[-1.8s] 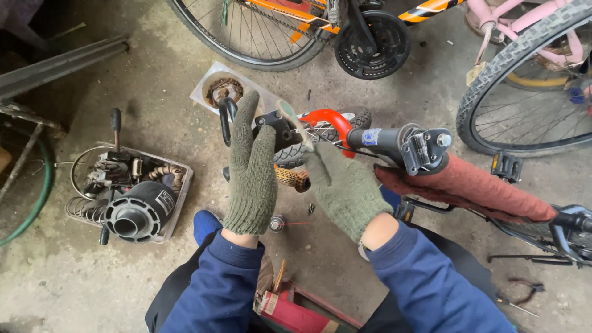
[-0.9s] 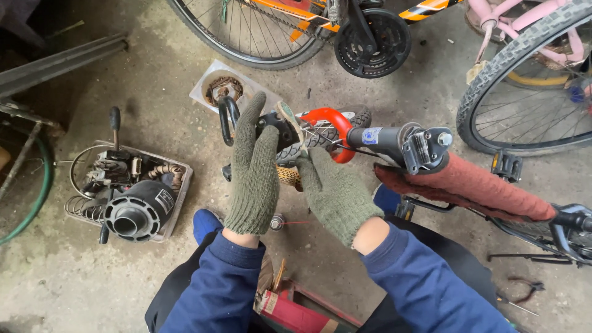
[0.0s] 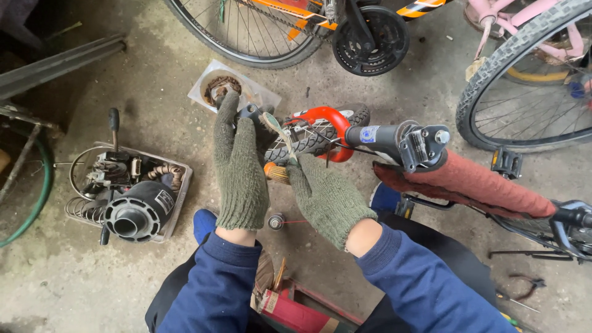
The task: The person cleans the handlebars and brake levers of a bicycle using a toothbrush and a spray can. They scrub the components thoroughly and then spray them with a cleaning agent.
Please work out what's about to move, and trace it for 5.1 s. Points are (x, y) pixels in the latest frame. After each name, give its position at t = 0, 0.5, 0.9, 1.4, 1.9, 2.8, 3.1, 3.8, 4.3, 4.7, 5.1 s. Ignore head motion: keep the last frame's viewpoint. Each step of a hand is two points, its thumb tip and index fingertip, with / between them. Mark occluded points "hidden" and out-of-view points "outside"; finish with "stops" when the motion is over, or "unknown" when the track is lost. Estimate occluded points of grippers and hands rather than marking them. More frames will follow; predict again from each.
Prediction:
white and green toothbrush: (290, 148) (298, 143) (291, 146) (298, 141) (301, 138) (298, 141) stops
black stem clamp faceplate: (260, 123) (272, 130) (262, 126) (276, 131) (284, 134) (278, 132) (273, 131) (275, 131) (285, 134) (271, 129) (280, 134)
left hand: (241, 123)/(230, 97) (248, 127)/(241, 101) (245, 125)/(235, 99) (261, 127)/(255, 101) (275, 129)/(269, 101) (269, 127)/(263, 101) (266, 125)/(256, 100) (267, 125)/(255, 98) (276, 126)/(270, 103) (259, 120)/(248, 98) (265, 124)/(260, 105)
right hand: (296, 179)/(299, 161) (310, 187)/(301, 164) (296, 176)/(298, 170) (302, 176)/(307, 164) (326, 185)/(312, 155) (303, 183)/(300, 159) (298, 182)/(298, 162) (303, 185)/(300, 159) (305, 184)/(297, 161) (297, 182)/(292, 169) (305, 183)/(298, 167)

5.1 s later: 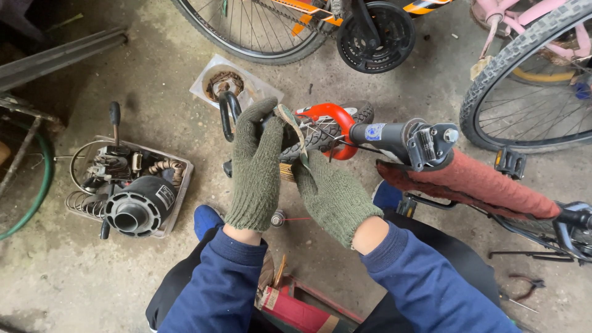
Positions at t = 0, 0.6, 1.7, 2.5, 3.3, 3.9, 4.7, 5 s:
white and green toothbrush: (301, 139) (304, 137) (295, 142) (303, 137) (291, 148) (284, 155) (291, 154) (284, 157)
black stem clamp faceplate: (285, 130) (291, 132) (262, 121) (278, 130) (269, 140) (266, 139) (267, 133) (245, 128)
left hand: (270, 120)/(266, 101) (280, 123)/(272, 102) (263, 120)/(244, 96) (289, 122)/(278, 103) (259, 114)/(254, 95) (259, 104)/(268, 100) (249, 118)/(282, 113) (229, 113)/(248, 109)
right hand: (309, 181)/(301, 164) (321, 179)/(301, 159) (300, 181)/(298, 166) (305, 175)/(307, 154) (296, 183)/(293, 171) (296, 197)/(288, 182) (293, 184)/(299, 168) (290, 186)/(295, 170)

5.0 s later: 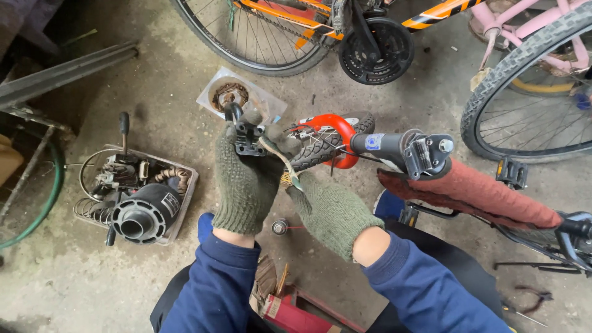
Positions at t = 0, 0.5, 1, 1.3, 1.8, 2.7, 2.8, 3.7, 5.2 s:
black stem clamp faceplate: (250, 140) (259, 145) (257, 146) (273, 146) (271, 146) (250, 140) (262, 144) (274, 142) (256, 138)
left hand: (234, 125)/(252, 121) (247, 126)/(264, 124) (246, 121)/(257, 117) (255, 125)/(260, 129) (254, 131)/(273, 120) (235, 124)/(249, 121) (254, 120)/(265, 116) (256, 125)/(283, 109) (233, 122)/(257, 113)
right hand: (293, 196)/(299, 179) (298, 217)/(287, 195) (280, 226)/(290, 195) (307, 199)/(298, 183) (293, 202)/(301, 181) (280, 217)/(293, 203) (292, 214)/(285, 206) (290, 208)/(297, 184) (294, 209)/(301, 199)

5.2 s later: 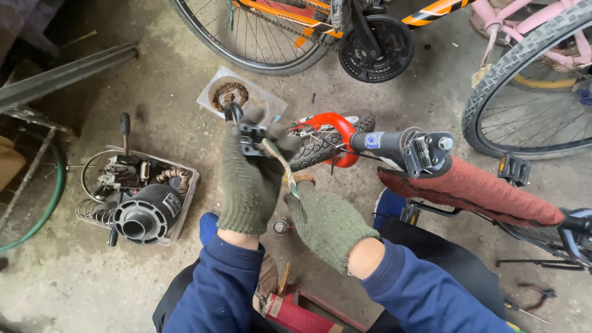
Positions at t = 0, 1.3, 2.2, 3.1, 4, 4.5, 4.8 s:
white and green toothbrush: (287, 169) (293, 166) (360, 128) (386, 189) (579, 150) (497, 155) (488, 157)
black stem clamp faceplate: (253, 140) (251, 138) (313, 145) (347, 167) (527, 151) (487, 171) (496, 172)
left hand: (229, 123)/(254, 114) (230, 125)/(247, 110) (301, 148)/(295, 119) (290, 150)/(319, 127) (378, 213)/(390, 208) (397, 220)/(406, 210) (399, 220)/(406, 208)
right hand: (293, 209)/(301, 200) (297, 196)/(302, 184) (321, 158)/(348, 146) (329, 186)/(362, 150) (495, 165)/(520, 158) (455, 182)/(487, 176) (459, 182)/(488, 173)

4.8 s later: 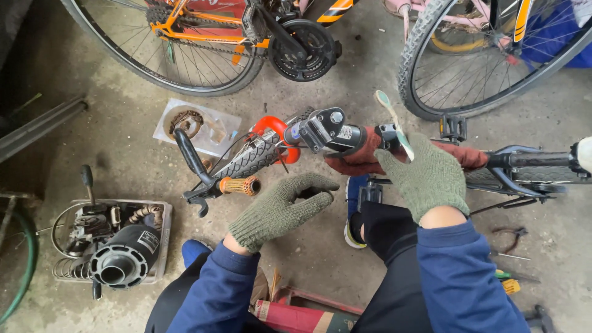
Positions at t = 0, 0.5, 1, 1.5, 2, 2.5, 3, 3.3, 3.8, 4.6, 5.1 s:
white and green toothbrush: (397, 126) (398, 123) (392, 117) (385, 121) (389, 120) (398, 115) (436, 93) (494, 119) (249, 183) (235, 178) (236, 180)
left hand: (327, 198)/(335, 187) (327, 194)/(335, 185) (328, 194)/(335, 182) (323, 190)/(333, 178) (322, 187)/(331, 177) (320, 188)/(330, 177) (321, 190)/(330, 179) (309, 202)/(321, 189) (255, 199)/(247, 166) (231, 177)/(218, 152) (223, 175)/(209, 148)
right hand: (377, 153)/(405, 140) (379, 155)/(409, 131) (370, 137)/(387, 114) (375, 142)/(386, 125) (377, 148)/(390, 125) (380, 139)/(400, 117) (412, 115)/(420, 120) (447, 143)/(430, 120) (267, 197)/(263, 176) (254, 219)/(253, 203) (254, 227)/(268, 215)

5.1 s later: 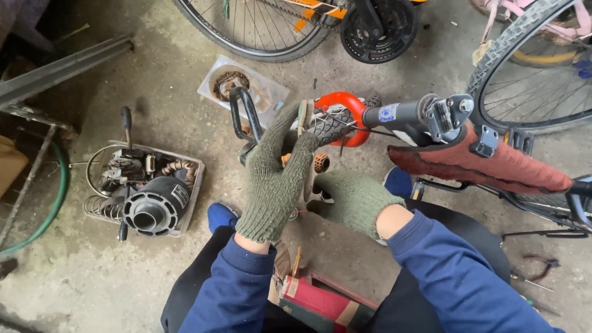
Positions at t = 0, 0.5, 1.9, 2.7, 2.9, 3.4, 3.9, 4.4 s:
white and green toothbrush: (306, 148) (310, 157) (331, 160) (327, 155) (326, 155) (329, 153) (335, 164) (306, 192)
black handlebar with orange grips: (247, 118) (247, 118) (247, 118) (260, 190) (260, 187) (265, 185) (265, 185) (265, 195)
left hand: (308, 140)/(297, 107) (303, 142)/(302, 120) (334, 247)/(320, 236) (269, 210)/(252, 201) (273, 203)/(252, 187) (291, 206)/(282, 191) (307, 215)/(296, 213) (260, 204)/(247, 207)
right hand: (308, 199)/(320, 191) (312, 236)/(306, 179) (336, 183)/(343, 165) (335, 177)/(340, 172) (337, 178)/(340, 171) (336, 178)/(346, 167) (355, 182)/(351, 171) (321, 204)/(318, 172)

